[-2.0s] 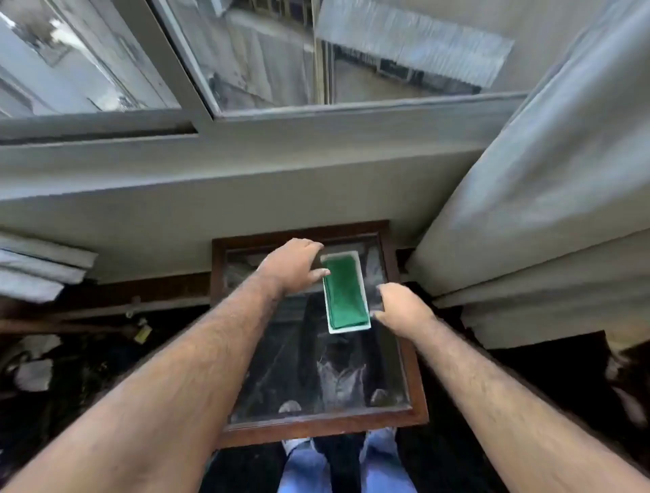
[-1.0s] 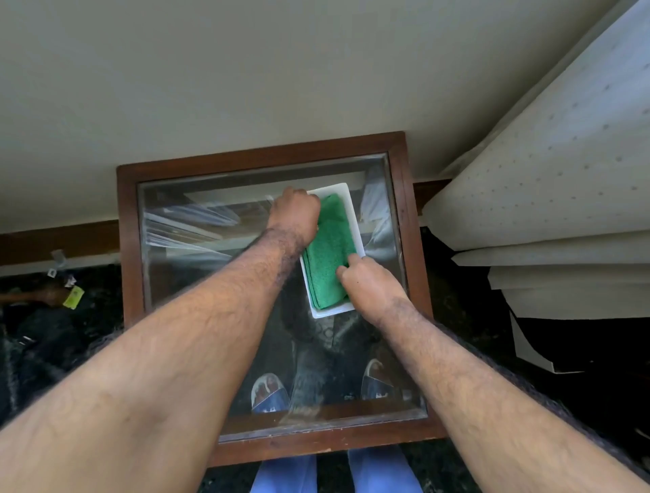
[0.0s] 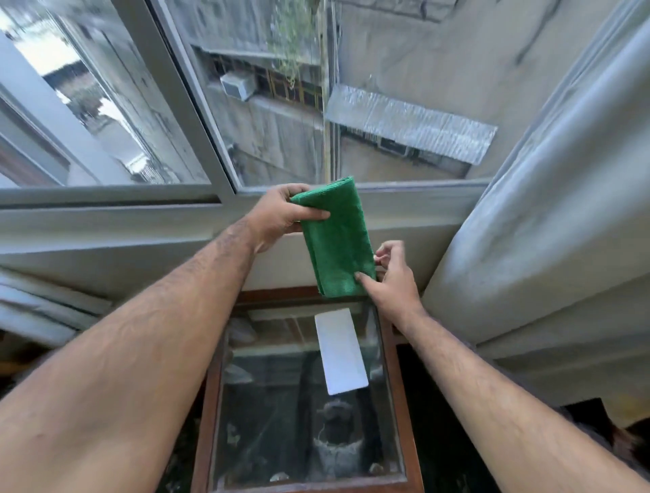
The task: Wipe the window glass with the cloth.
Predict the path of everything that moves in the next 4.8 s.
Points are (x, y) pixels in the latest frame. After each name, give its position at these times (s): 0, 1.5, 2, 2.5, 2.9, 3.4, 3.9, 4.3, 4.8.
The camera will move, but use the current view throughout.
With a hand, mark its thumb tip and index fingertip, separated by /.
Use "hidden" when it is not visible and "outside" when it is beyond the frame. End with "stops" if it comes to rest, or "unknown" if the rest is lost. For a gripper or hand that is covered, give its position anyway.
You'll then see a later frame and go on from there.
folded green cloth: (337, 238) hidden hidden hidden outside outside hidden hidden hidden

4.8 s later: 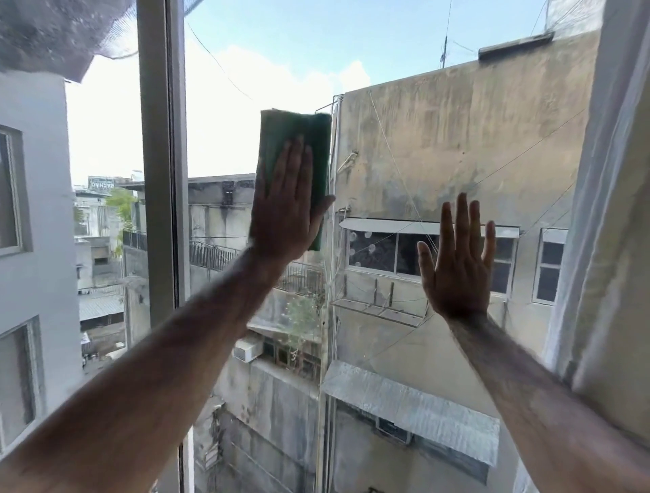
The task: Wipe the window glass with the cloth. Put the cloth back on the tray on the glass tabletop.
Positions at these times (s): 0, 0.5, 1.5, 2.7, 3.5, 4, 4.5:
folded green cloth: (292, 180) (292, 268) (305, 283) (314, 242) (314, 246) (315, 271) outside
left hand: (331, 194)/(300, 151) (327, 286)/(305, 242) (334, 305)/(320, 261) (330, 241)/(324, 211) (310, 212)/(299, 192) (296, 233)/(278, 219) outside
right hand: (427, 238)/(458, 200) (427, 236)/(458, 199) (430, 237)/(461, 201) (429, 238)/(460, 200) (423, 237)/(456, 205) (343, 312)/(342, 302) outside

